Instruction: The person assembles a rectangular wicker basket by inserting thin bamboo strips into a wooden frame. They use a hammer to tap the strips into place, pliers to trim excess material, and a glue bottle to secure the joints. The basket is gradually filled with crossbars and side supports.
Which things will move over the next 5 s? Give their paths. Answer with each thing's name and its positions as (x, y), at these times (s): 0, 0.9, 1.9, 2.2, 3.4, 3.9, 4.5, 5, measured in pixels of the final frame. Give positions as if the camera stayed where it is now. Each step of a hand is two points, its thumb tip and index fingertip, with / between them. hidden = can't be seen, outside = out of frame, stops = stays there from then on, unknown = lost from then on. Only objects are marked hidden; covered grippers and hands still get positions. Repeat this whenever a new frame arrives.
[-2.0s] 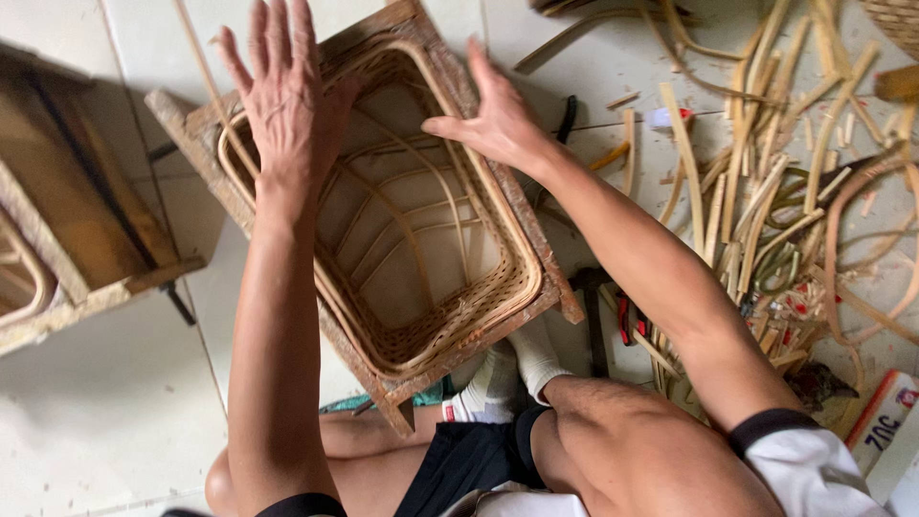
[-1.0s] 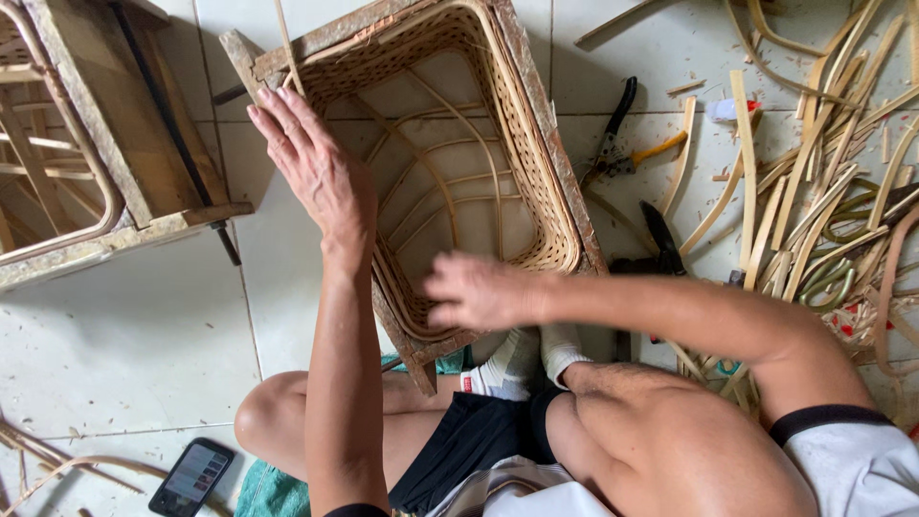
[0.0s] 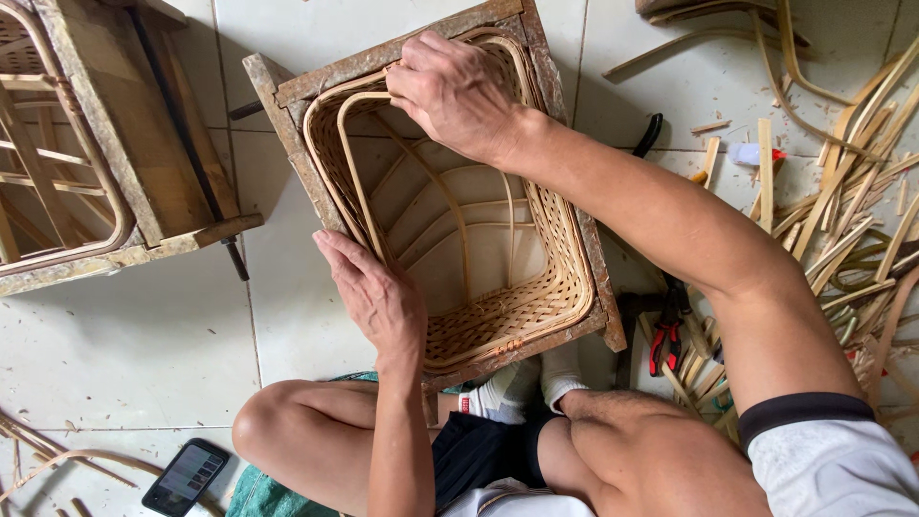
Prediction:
wicker basket in wooden frame: (442, 198) (450, 195) (433, 209) (434, 209) (429, 205) (421, 209) (405, 196) (403, 192)
bent bamboo rim strip: (345, 112) (321, 106) (308, 111) (307, 112) (299, 108) (281, 130) (446, 36) (450, 34)
left hand: (375, 265)/(325, 232) (330, 129)/(273, 110) (310, 148)/(251, 117) (304, 141)/(237, 116) (300, 136)/(242, 108) (353, 86)/(371, 70) (332, 73)/(352, 71) (333, 63)/(344, 76)
right hand: (393, 99)/(405, 91) (355, 75)/(362, 73) (429, 69)/(418, 61) (421, 61)/(413, 56) (420, 46)/(414, 51) (402, 51)/(400, 50) (461, 136)/(524, 28) (526, 96)/(569, 29)

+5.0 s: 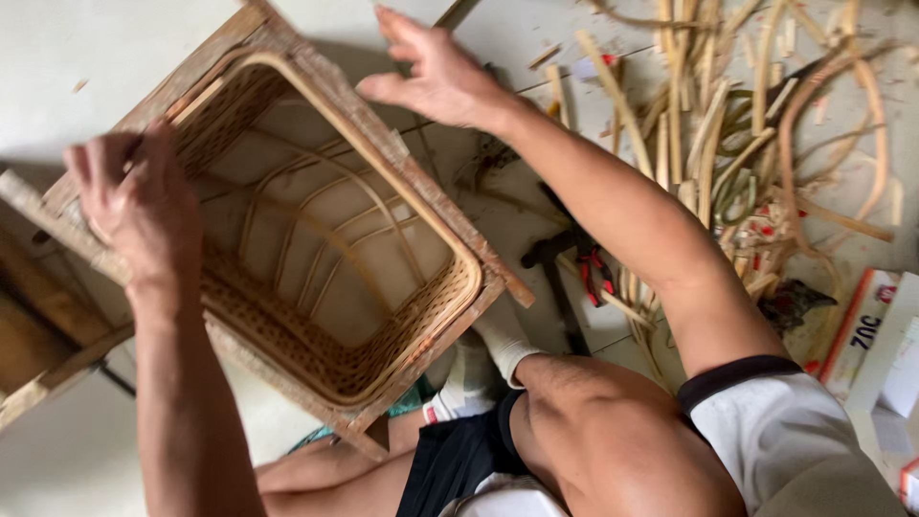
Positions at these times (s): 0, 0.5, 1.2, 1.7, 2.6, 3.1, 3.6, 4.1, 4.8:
wicker basket in wooden frame: (294, 227) (297, 234) (314, 229) (310, 227) (306, 224) (316, 228) (324, 239) (323, 246) (319, 248)
bent bamboo rim strip: (264, 56) (267, 59) (288, 51) (298, 50) (317, 57) (295, 55) (299, 69) (300, 83) (296, 91)
yellow and black handled pruning shears: (491, 155) (492, 146) (353, 182) (303, 191) (274, 179) (474, 37) (474, 90) stops
left hand: (155, 131)/(176, 140) (167, 128)/(177, 120) (189, 127)/(206, 122) (194, 134)/(205, 111) (192, 140)/(208, 118) (179, 158)/(213, 114) (238, 150)/(229, 139) (248, 169)/(218, 161) (250, 185)/(235, 172)
right hand: (366, 88)/(380, 6) (518, 117)/(478, 106) (373, 230)/(369, 221) (319, 229)/(335, 217) (300, 212)/(312, 196) (457, 74)/(468, 41) (447, 110)/(457, 62) (225, 138)/(238, 143) (243, 162)/(253, 150)

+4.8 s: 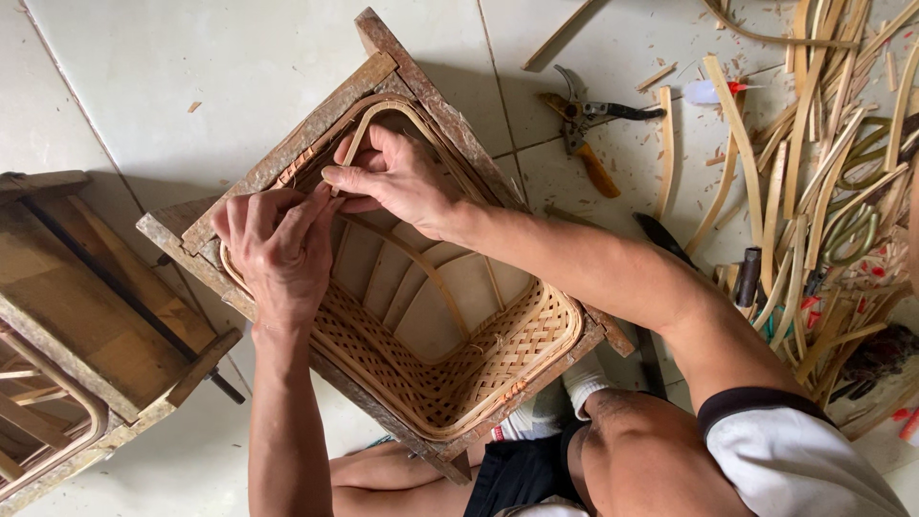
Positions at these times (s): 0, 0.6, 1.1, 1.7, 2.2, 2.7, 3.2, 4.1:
wicker basket in wooden frame: (399, 266) (382, 257) (371, 250) (363, 244) (373, 240) (379, 242) (372, 240) (405, 258)
bent bamboo rim strip: (388, 105) (376, 91) (360, 83) (348, 88) (394, 91) (410, 94) (395, 91) (375, 90)
ball-peen hammer: (648, 359) (648, 359) (648, 359) (648, 359) (639, 284) (670, 361) (668, 350) (565, 144)
left hand: (337, 200)/(326, 188) (318, 172)/(320, 182) (301, 189)/(310, 182) (272, 198)/(270, 183) (291, 172)/(296, 168) (310, 171)/(303, 164) (296, 172)/(297, 167) (336, 182)/(329, 189)
right hand: (331, 175)/(340, 162) (322, 162)/(320, 151) (569, 303)/(573, 299) (560, 307)/(544, 305) (622, 297)/(640, 269) (655, 341)/(636, 323) (635, 341)/(617, 310) (542, 125)/(535, 134)

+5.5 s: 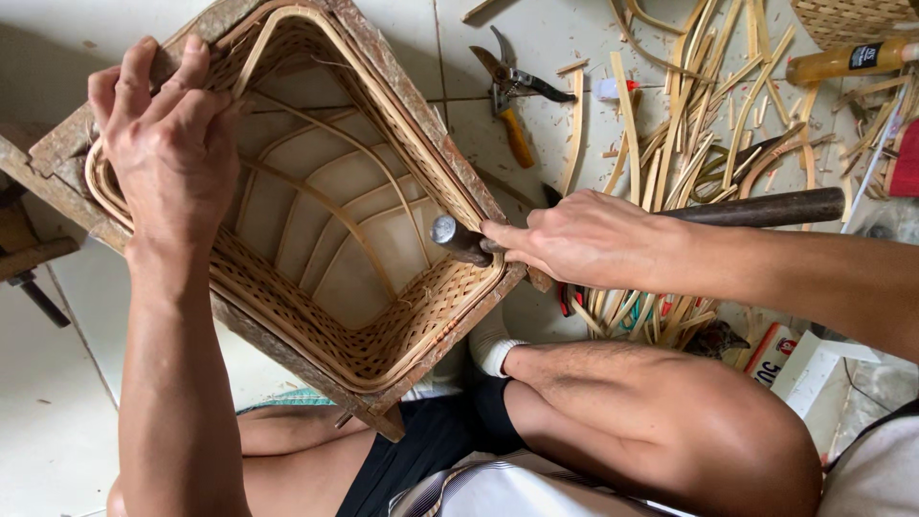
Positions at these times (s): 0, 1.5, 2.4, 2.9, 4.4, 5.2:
wicker basket in wooden frame: (302, 198) (329, 192) (347, 195) (355, 204) (313, 217) (314, 217)
bent bamboo rim strip: (293, 10) outside (327, 4) (340, 20) (270, 36) (272, 32)
ball-peen hammer: (603, 227) (614, 247) (545, 309) stops
left hand: (210, 125)/(213, 120) (238, 89)/(235, 82) (270, 86)/(264, 81) (268, 116)/(274, 108) (184, 111)/(181, 105) (182, 109)/(161, 71)
right hand: (515, 262)/(492, 232) (590, 243)/(592, 219) (431, 254)/(432, 256) (161, 194)/(178, 141) (193, 303)/(199, 300) (381, 138)/(329, 133)

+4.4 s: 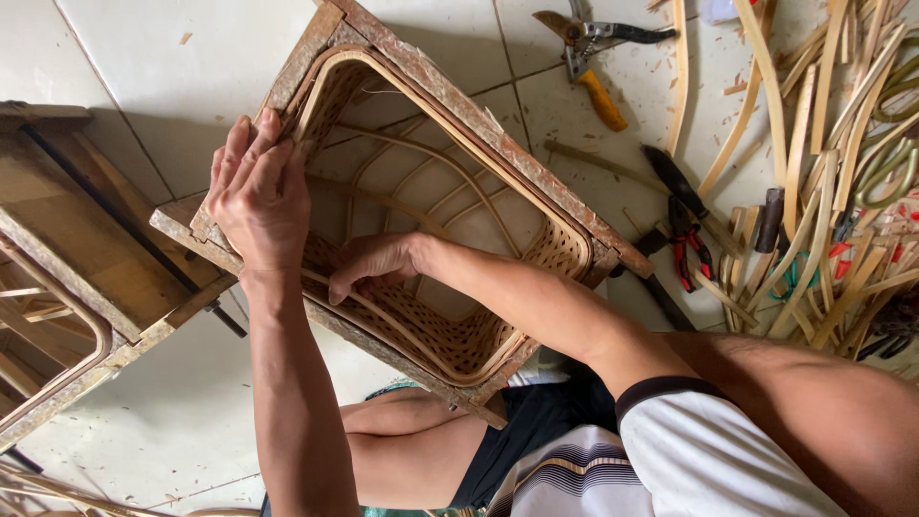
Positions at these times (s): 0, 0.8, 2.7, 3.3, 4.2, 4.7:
wicker basket in wooden frame: (409, 215) (410, 215) (389, 201) (385, 210) (397, 212) (404, 206)
bent bamboo rim strip: (345, 56) (353, 62) (333, 74) (323, 80) (341, 51) (347, 81)
flat bamboo crossbar strip: hidden hidden hidden (447, 133) (456, 159) (455, 151)
left hand: (293, 142)/(289, 138) (291, 140)/(271, 113) (278, 129)/(271, 111) (284, 130)/(274, 108) (288, 127)/(303, 95) (298, 135)/(243, 84)
right hand: (326, 303)/(331, 299) (459, 127)/(413, 132) unknown

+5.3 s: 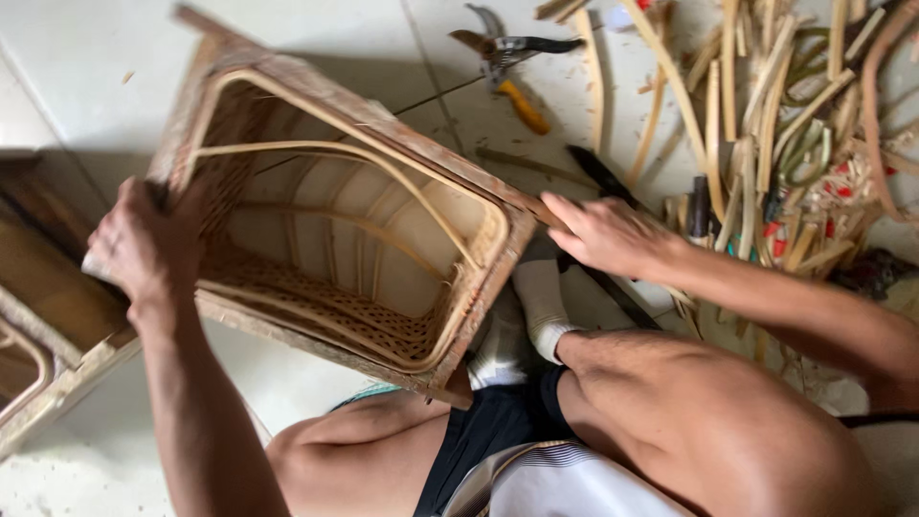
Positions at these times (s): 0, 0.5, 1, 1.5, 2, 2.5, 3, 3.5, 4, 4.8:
wicker basket in wooden frame: (337, 223) (294, 188) (326, 188) (375, 188) (438, 140) (429, 154) (408, 181) (401, 176) (412, 172) (414, 186)
ball-peen hammer: (610, 287) (610, 287) (617, 265) (678, 220) (571, 259) (322, 349) (328, 355) (243, 343) (235, 311) (231, 220)
left hand: (205, 189)/(172, 207) (164, 220)/(143, 239) (213, 249)/(200, 276) (292, 293)/(266, 306) (334, 238)/(311, 250) (347, 256)/(312, 261) (327, 299)/(297, 308) (328, 272)/(238, 292) (335, 286)/(268, 279) (332, 285)/(296, 292)
right hand: (559, 234)/(550, 195) (516, 103)/(512, 84) (597, 275)/(606, 253) (670, 220)/(679, 198) (629, 88)/(623, 100) (409, 209)/(392, 249) (358, 276)/(343, 310) (342, 289)/(336, 266) (325, 262)/(317, 241) (270, 178)/(286, 179)

